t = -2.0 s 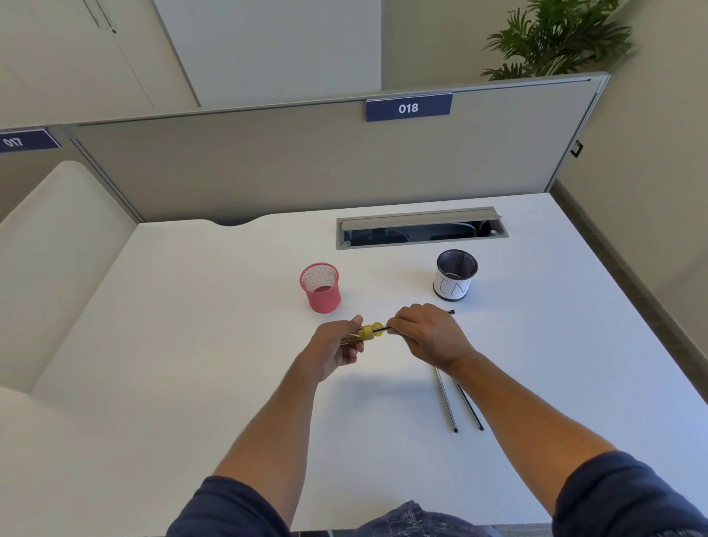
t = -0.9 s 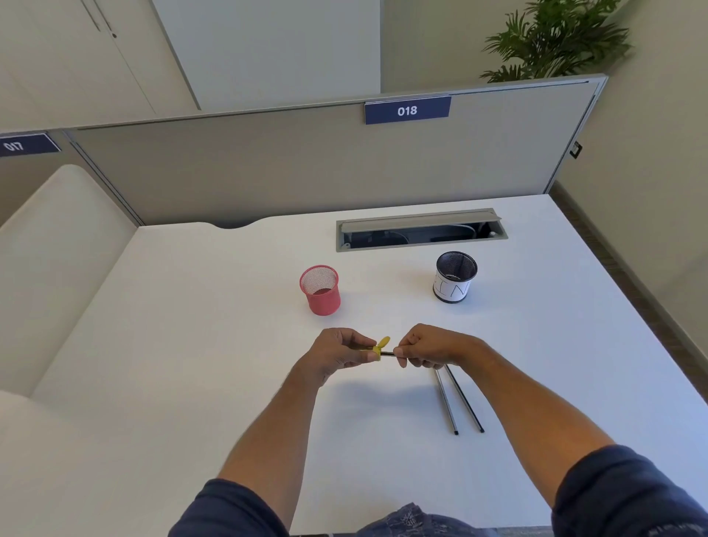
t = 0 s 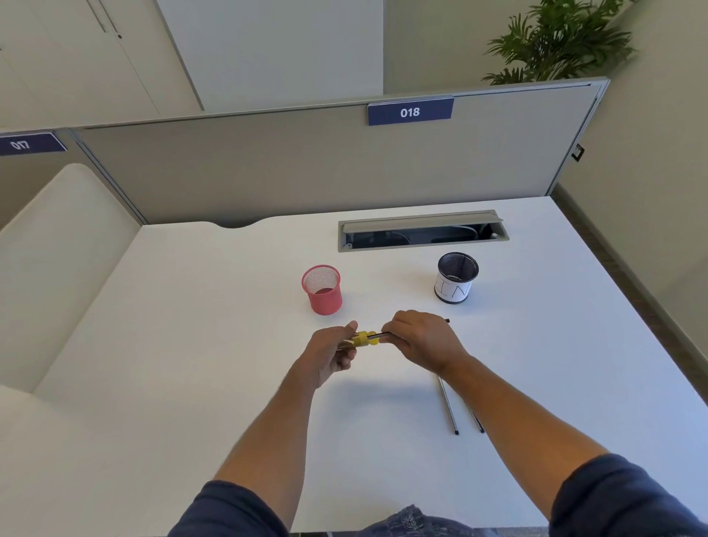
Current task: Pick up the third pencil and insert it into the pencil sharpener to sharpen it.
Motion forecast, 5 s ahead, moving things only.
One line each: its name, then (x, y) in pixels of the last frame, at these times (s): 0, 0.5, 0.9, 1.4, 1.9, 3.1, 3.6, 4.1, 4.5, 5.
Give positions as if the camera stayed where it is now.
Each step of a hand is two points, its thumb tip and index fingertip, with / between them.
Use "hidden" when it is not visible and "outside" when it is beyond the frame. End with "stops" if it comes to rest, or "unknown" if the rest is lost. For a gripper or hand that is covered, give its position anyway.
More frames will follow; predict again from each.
yellow translucent pencil sharpener: (356, 340) (363, 343) (370, 351) (365, 342) (368, 342) (371, 341) (372, 345) (371, 345) (378, 349) (381, 352)
yellow sharpener cap with flip lid: (366, 338) (374, 342) (378, 344) (375, 336) (377, 335) (379, 333) (380, 339) (380, 339) (387, 343) (390, 346)
silver and black pencil: (409, 328) (418, 336) (389, 351) (405, 339) (419, 332) (421, 330) (389, 346) (420, 336) (397, 351) (397, 355)
left hand: (358, 324)/(357, 339) (369, 329)/(368, 340) (374, 359)/(371, 348) (372, 327)/(367, 337) (373, 335)/(369, 340) (375, 334)/(372, 339) (380, 341)/(373, 341) (378, 338)/(372, 342) (385, 357)/(380, 348) (388, 360)/(383, 350)
right hand: (384, 335)/(389, 330) (389, 337)/(396, 340) (389, 344)/(400, 363) (392, 343)/(392, 336) (392, 335)/(397, 337) (395, 335)/(400, 336) (390, 340)/(393, 347) (395, 338)/(397, 341) (399, 347)/(405, 361) (394, 350)/(395, 362)

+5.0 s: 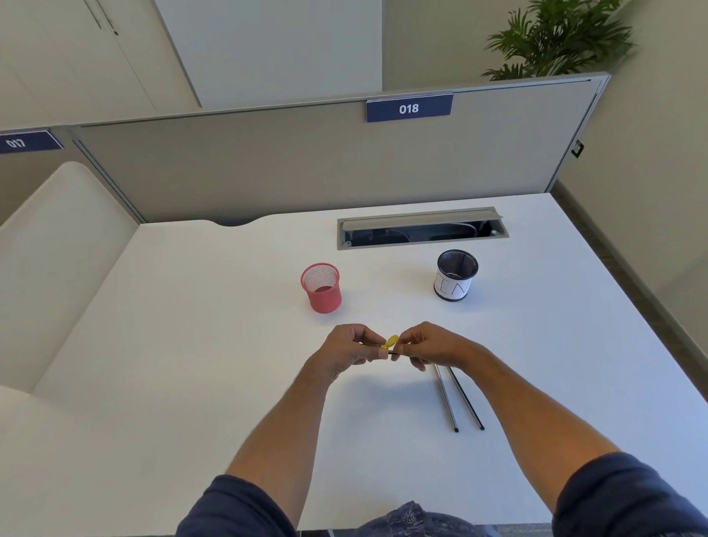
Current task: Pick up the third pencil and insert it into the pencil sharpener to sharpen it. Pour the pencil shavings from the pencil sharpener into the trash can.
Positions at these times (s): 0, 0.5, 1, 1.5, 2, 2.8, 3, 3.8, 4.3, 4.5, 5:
yellow translucent pencil sharpener: (381, 350) (367, 348) (368, 344) (368, 349) (370, 353) (374, 346) (382, 335) (422, 275) (442, 252) (447, 252) (455, 259)
yellow sharpener cap with flip lid: (389, 344) (375, 339) (373, 338) (373, 341) (376, 345) (385, 337) (392, 327) (427, 273) (450, 255) (454, 255) (460, 259)
silver and black pencil: (396, 353) (400, 348) (454, 362) (463, 388) (465, 391) stops
left hand: (387, 358)/(383, 348) (378, 344)/(374, 343) (374, 341)/(371, 340) (374, 343)/(371, 342) (376, 348)/(373, 346) (376, 346)/(382, 337) (382, 335)/(390, 328) (416, 275)/(422, 274) (453, 257)/(449, 254) (454, 256)/(451, 253) (452, 256)/(453, 260)
right hand: (393, 348)/(394, 360) (401, 349)/(401, 350) (431, 345)/(434, 347) (443, 365)/(447, 366) (448, 374)/(455, 377) (419, 336)/(414, 324) (401, 309)/(391, 298) (428, 277)/(429, 265) (456, 250)/(453, 255) (460, 250)/(458, 253) (465, 251)/(461, 252)

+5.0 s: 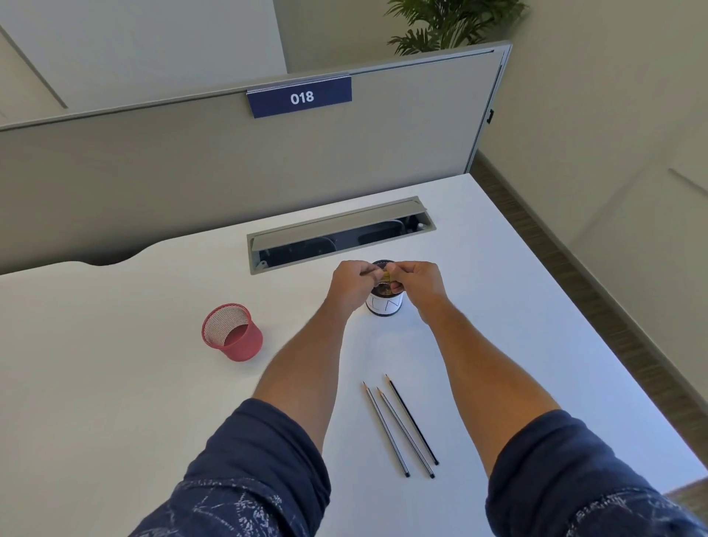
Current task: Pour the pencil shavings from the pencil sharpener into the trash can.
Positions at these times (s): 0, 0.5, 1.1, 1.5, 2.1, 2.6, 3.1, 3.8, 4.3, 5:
yellow translucent pencil sharpener: (381, 277) (379, 274) (378, 268) (378, 270) (373, 269) (369, 267) (370, 270) (367, 263) (361, 265) (363, 266)
yellow sharpener cap with flip lid: (386, 277) (385, 274) (387, 263) (386, 266) (378, 267) (375, 264) (389, 265) (389, 263) (386, 260) (389, 265)
left hand: (378, 273)/(379, 276) (376, 271)/(378, 270) (373, 260)/(376, 273) (373, 261)/(375, 276) (369, 262)/(373, 279) (366, 258)/(366, 272) (373, 265)/(372, 270) (379, 271)/(370, 263) (372, 273)/(367, 262) (369, 277)/(365, 262)
right hand: (390, 266)/(385, 270) (390, 267)/(387, 271) (386, 266)/(382, 264) (384, 268)/(379, 269) (380, 260)/(376, 271) (382, 258)/(376, 260) (392, 263)/(392, 257) (389, 265)/(390, 252) (387, 262)/(389, 251) (393, 264)/(393, 257)

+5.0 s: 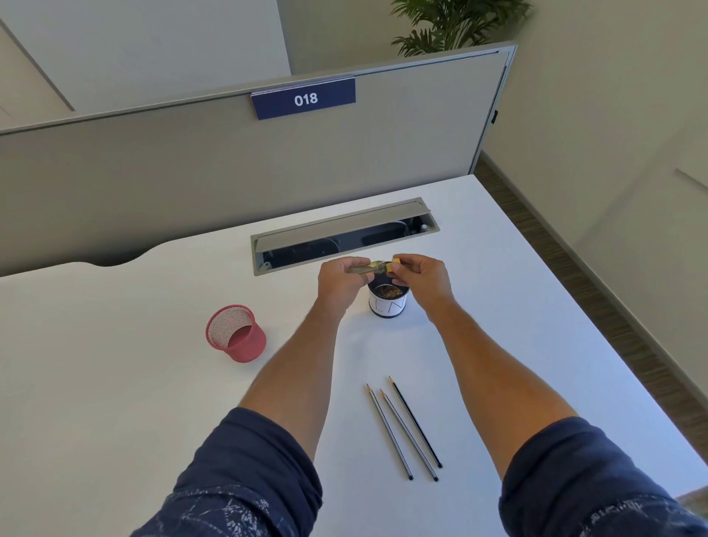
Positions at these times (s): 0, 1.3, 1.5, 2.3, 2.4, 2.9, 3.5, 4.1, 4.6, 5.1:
yellow translucent pencil sharpener: (366, 268) (364, 269) (364, 269) (368, 270) (370, 270) (363, 267) (372, 272) (352, 293) (325, 333) (316, 390)
yellow sharpener cap with flip lid: (393, 267) (399, 267) (393, 269) (391, 271) (390, 270) (394, 265) (385, 272) (360, 290) (332, 329) (321, 381)
left hand: (373, 279)/(368, 264) (370, 278)/(366, 265) (370, 276)/(366, 263) (374, 282)/(372, 267) (376, 282)/(374, 266) (370, 276)/(367, 263) (375, 282)/(372, 270) (356, 298)/(353, 289) (324, 339)/(322, 330) (319, 403)/(312, 397)
right hand: (396, 266)/(397, 258) (397, 270)/(400, 260) (394, 281)/(397, 266) (395, 285)/(395, 272) (394, 284)/(392, 271) (396, 273)/(396, 260) (386, 276)/(385, 264) (362, 291)/(361, 286) (330, 338)/(330, 327) (333, 396)/(317, 382)

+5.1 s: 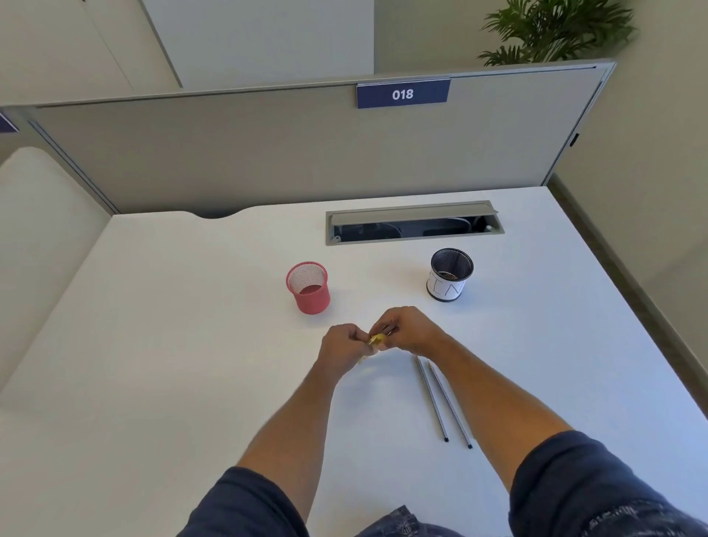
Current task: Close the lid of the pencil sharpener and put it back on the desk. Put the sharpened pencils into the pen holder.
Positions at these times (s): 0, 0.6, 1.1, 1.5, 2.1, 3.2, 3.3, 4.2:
yellow translucent pencil sharpener: (375, 341) (370, 377) (375, 383) (377, 381) (374, 375) stops
yellow sharpener cap with flip lid: (378, 338) (369, 362) stops
silver and black pencil: (431, 399) (431, 399) (431, 399) (431, 399) (431, 399) (421, 384) (415, 376) (304, 246)
silver and black pencil: (449, 405) (449, 405) (449, 405) (449, 405) (449, 405) (439, 398) (432, 388) (383, 328)
left hand: (375, 355)/(369, 349) (376, 371)/(364, 377) (377, 376)/(367, 385) (379, 366)/(367, 376) (422, 366)/(417, 384) (418, 368)/(420, 379) (419, 358)/(415, 369) (304, 249)/(303, 258)
right hand: (388, 351)/(376, 336) (380, 365)/(369, 357) (380, 366)/(371, 360) (386, 362)/(384, 350) (434, 361)/(435, 357) (431, 360)/(436, 359) (428, 351)/(430, 357) (405, 299)/(404, 300)

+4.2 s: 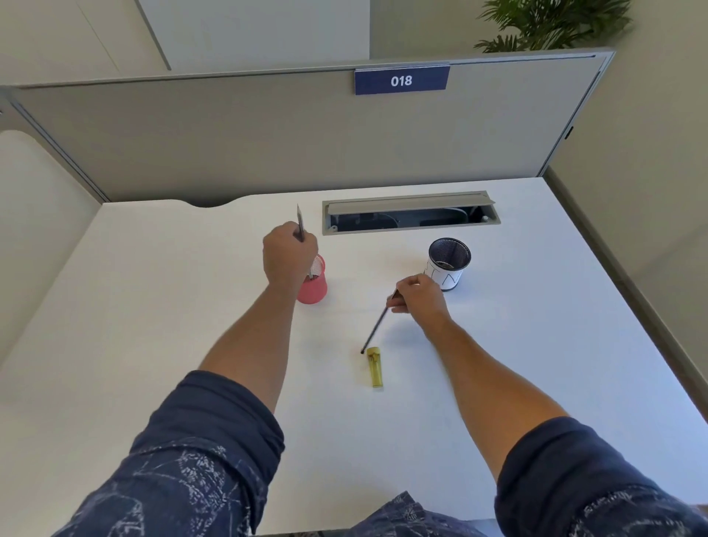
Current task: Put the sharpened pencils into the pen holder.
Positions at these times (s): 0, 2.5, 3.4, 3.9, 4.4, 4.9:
silver and black pencil: hidden (433, 390) (367, 288) (336, 228) (308, 226) (300, 239)
silver and black pencil: (302, 235) (303, 256) stops
silver and black pencil: (382, 317) (311, 262) stops
left hand: (302, 237)/(301, 246) (414, 353)/(420, 389) (353, 291)/(358, 287) (314, 281)/(280, 265) (314, 276)/(289, 273) (317, 272)/(289, 272)
right hand: (404, 287)/(402, 289) (355, 268)/(352, 271) (362, 262)/(360, 293) (354, 244)/(355, 255) (333, 243)/(333, 251) (330, 261)/(323, 263)

